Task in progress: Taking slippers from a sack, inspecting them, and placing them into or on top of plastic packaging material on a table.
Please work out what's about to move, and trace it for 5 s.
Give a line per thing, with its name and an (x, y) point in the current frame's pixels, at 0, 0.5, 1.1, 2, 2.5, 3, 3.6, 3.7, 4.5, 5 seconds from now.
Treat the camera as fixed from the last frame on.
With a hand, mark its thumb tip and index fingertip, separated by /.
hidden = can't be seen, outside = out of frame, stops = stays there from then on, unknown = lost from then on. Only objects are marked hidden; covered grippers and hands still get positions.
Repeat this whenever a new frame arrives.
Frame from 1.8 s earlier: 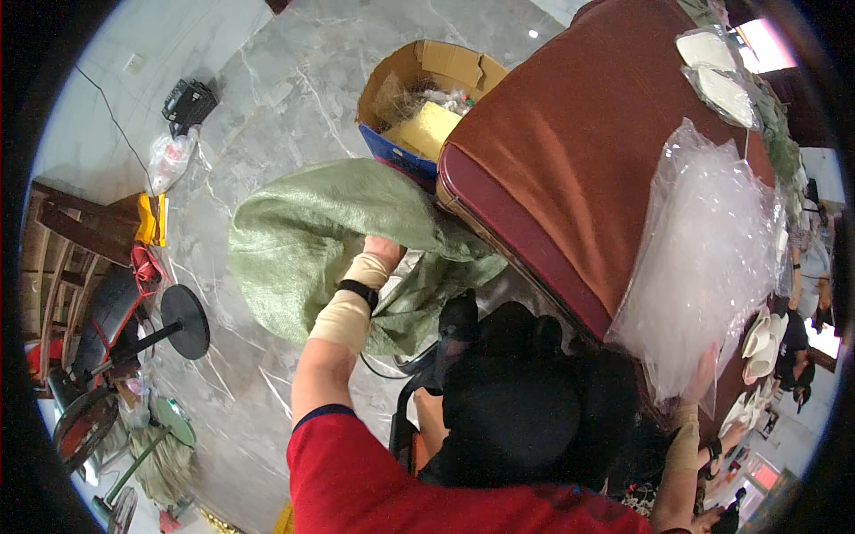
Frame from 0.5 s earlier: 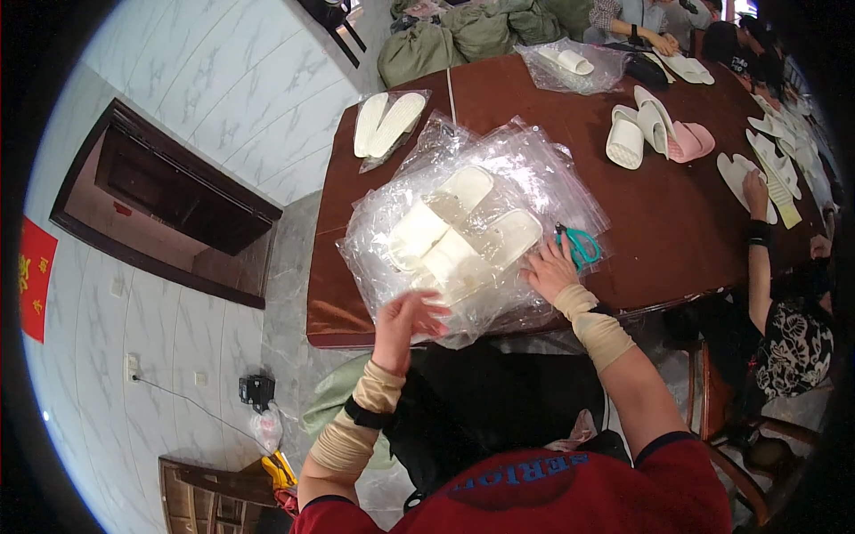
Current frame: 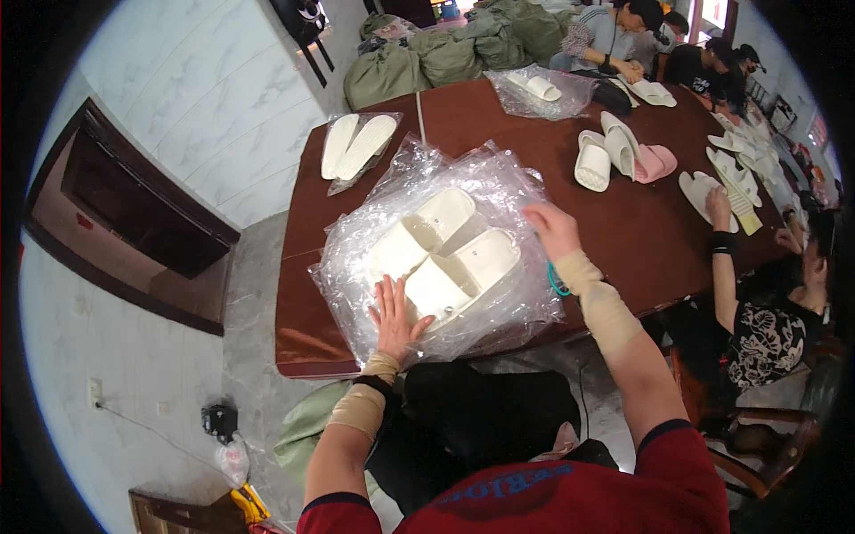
pair of white slippers: (444, 260) (442, 252) (445, 243) hidden hidden hidden hidden hidden (523, 148) (523, 148)
pair of white slippers: hidden hidden hidden hidden (374, 424) (374, 434) (335, 439) (320, 436) (448, 265) (442, 267)
clear plastic bag: hidden hidden hidden hidden (374, 424) (374, 434) (334, 439) (319, 436) (446, 268) (446, 270)
left hand: (436, 319)/(402, 279) (440, 319)/(404, 280) (438, 315)/(402, 281) (297, 327)/(297, 317) (370, 449)/(370, 445) (385, 433)/(380, 428) (315, 473)/(318, 463) (295, 472)/(300, 458) (382, 289)/(359, 264) unknown
right hand: (533, 218)/(529, 213) (474, 212)/(476, 199) (481, 208)/(483, 193) (498, 277)/(479, 251) (496, 279)/(483, 254) (511, 273)/(502, 245) (495, 277)/(482, 252) (495, 280)/(483, 254) (480, 296)/(481, 261) (496, 214)/(496, 208)

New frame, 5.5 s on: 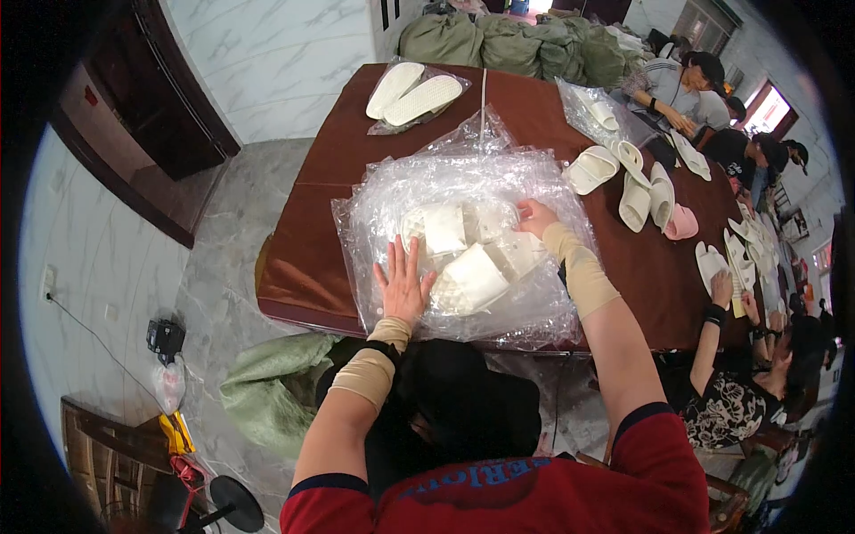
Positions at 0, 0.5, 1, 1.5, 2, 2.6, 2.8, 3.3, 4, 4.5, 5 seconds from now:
pair of white slippers: (468, 254) (538, 237) (642, 173) hidden hidden hidden hidden hidden hidden hidden hidden
pair of white slippers: hidden hidden hidden (320, 383) (320, 383) (308, 396) (281, 382) (346, 189) (489, 248) (486, 256) (486, 256)
clear plastic bag: hidden hidden hidden (320, 383) (320, 383) (308, 398) (282, 383) (337, 194) (486, 250) (490, 258) (491, 259)
left hand: (431, 275)/(411, 241) (424, 276)/(408, 243) (423, 277)/(405, 245) (267, 329)/(274, 327) (325, 414)/(312, 409) (304, 406)/(303, 408) (279, 399)/(278, 398) (365, 329)/(378, 294) (411, 226)/(402, 214) (407, 231)/(398, 216) (417, 237)/(415, 217)
right hand: (512, 225)/(515, 206) (584, 220)/(583, 205) (599, 213)/(608, 186) (521, 270)/(511, 241) (566, 267)/(566, 242) (555, 272)/(552, 246) (548, 264)/(546, 237) (502, 276)/(505, 245) (520, 267)/(522, 246) (575, 240)/(571, 240) (580, 263)/(576, 257)

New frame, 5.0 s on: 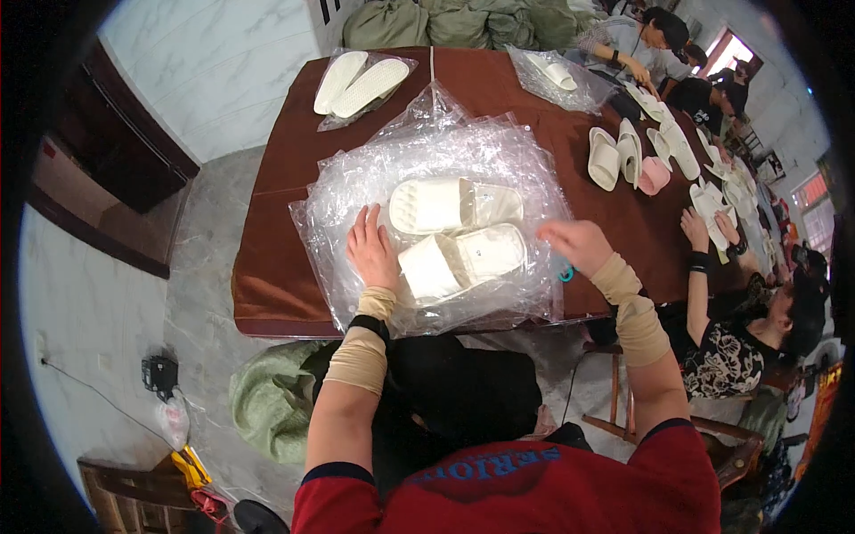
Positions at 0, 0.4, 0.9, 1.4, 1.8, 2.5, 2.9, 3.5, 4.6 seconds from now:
pair of white slippers: (458, 238) (464, 238) (457, 228) (633, 156) (587, 160) stops
pair of white slippers: hidden hidden hidden hidden hidden (325, 389) (326, 402) (243, 413) (434, 244)
clear plastic bag: (464, 240) (461, 241) (450, 237) (489, 222) hidden hidden hidden hidden hidden
clear plastic bag: hidden hidden hidden hidden hidden (325, 389) (326, 402) (265, 407) (438, 246)
left hand: (385, 228)/(380, 207) (388, 230)/(382, 209) (383, 233)/(374, 209) (387, 228)/(378, 205) (305, 217)/(307, 205) (333, 388)/(329, 376) (341, 381)/(341, 378) (236, 424)/(232, 415) (390, 263)/(389, 236)
right hand: (557, 233)/(552, 228) (515, 243)/(515, 238) (511, 207)/(506, 202) (652, 175)/(651, 166) (521, 218)/(513, 186) (551, 244)/(547, 216) (530, 251)/(527, 222) (491, 255)/(487, 223) (490, 246)/(487, 219)

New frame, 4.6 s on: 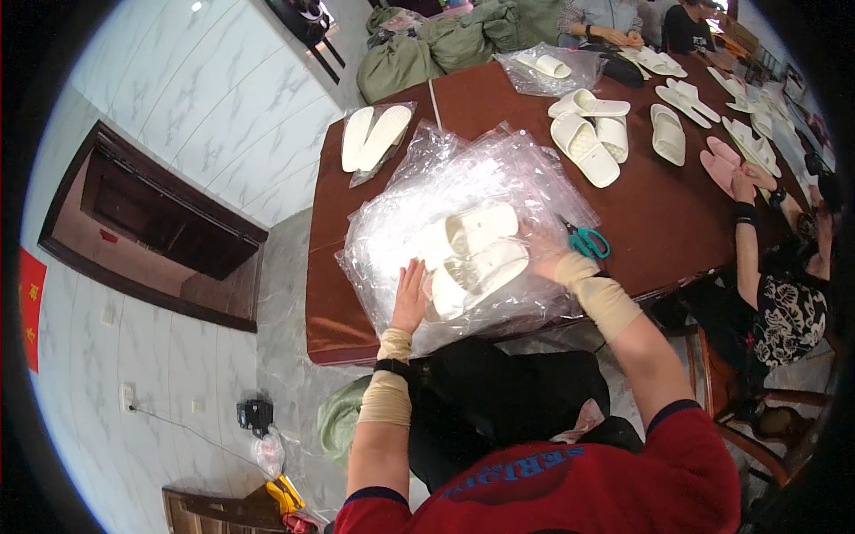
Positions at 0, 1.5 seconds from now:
pair of white slippers: (470, 256) (511, 240)
clear plastic bag: (474, 258) (492, 258)
right hand: (526, 248)/(520, 224) (535, 201)/(540, 182)

